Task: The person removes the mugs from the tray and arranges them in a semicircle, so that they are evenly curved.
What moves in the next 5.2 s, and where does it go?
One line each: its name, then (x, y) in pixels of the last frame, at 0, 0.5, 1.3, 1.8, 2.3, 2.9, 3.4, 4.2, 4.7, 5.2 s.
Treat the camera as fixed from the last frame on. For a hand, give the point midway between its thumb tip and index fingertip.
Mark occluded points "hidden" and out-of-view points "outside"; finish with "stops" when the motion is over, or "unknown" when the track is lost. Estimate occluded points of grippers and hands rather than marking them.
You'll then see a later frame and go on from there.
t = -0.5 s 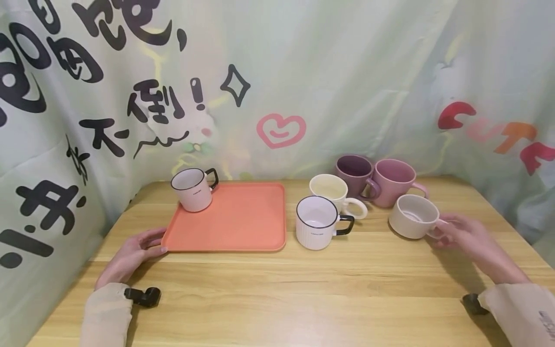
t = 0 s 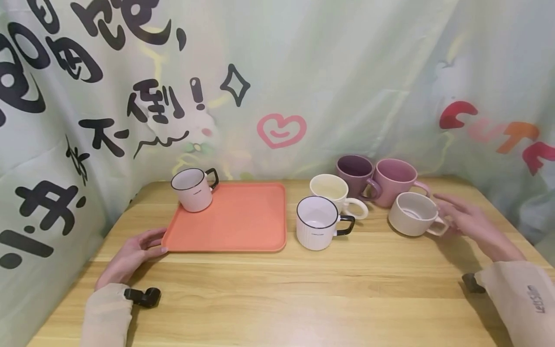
right hand: (435, 199) (432, 195) (446, 234) (442, 234) (440, 228) (440, 228) (457, 180) (398, 155) (354, 150) (312, 153)

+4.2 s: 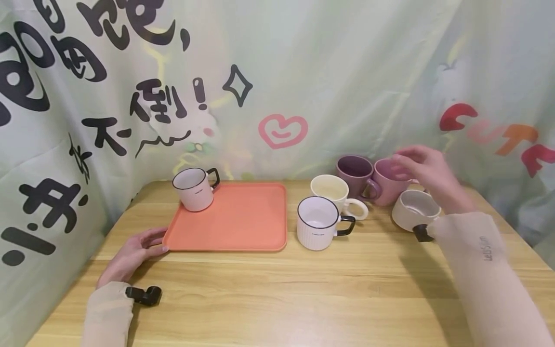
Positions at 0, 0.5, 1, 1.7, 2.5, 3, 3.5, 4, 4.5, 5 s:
right hand: (399, 156) (355, 151) (313, 154) (269, 158) (235, 170) (230, 177) (226, 175) (217, 172) (216, 188) (215, 188)

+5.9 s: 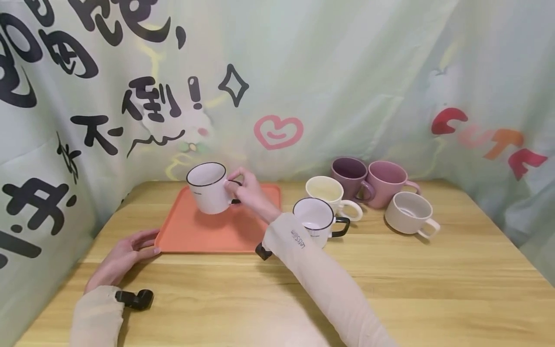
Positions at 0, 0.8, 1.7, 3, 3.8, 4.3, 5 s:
smooth white mug with black rim and handle: (210, 188) (224, 186) (254, 177) (305, 175) (340, 182) (366, 192) (393, 221)
right hand: (229, 183) (245, 182) (279, 173) (335, 174) (371, 184) (401, 195) (429, 228)

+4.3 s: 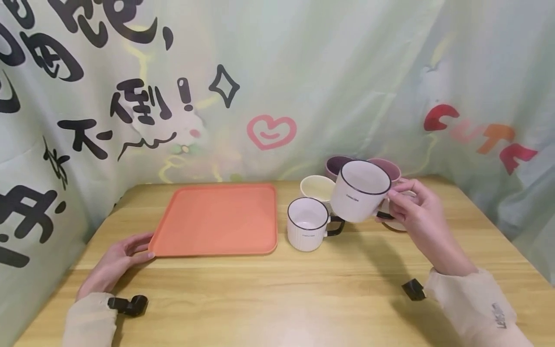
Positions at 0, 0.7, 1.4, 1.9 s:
smooth white mug with black rim and handle: (360, 191) (387, 220) (406, 239) (416, 238)
right hand: (395, 193) (423, 225) (442, 245) (452, 244)

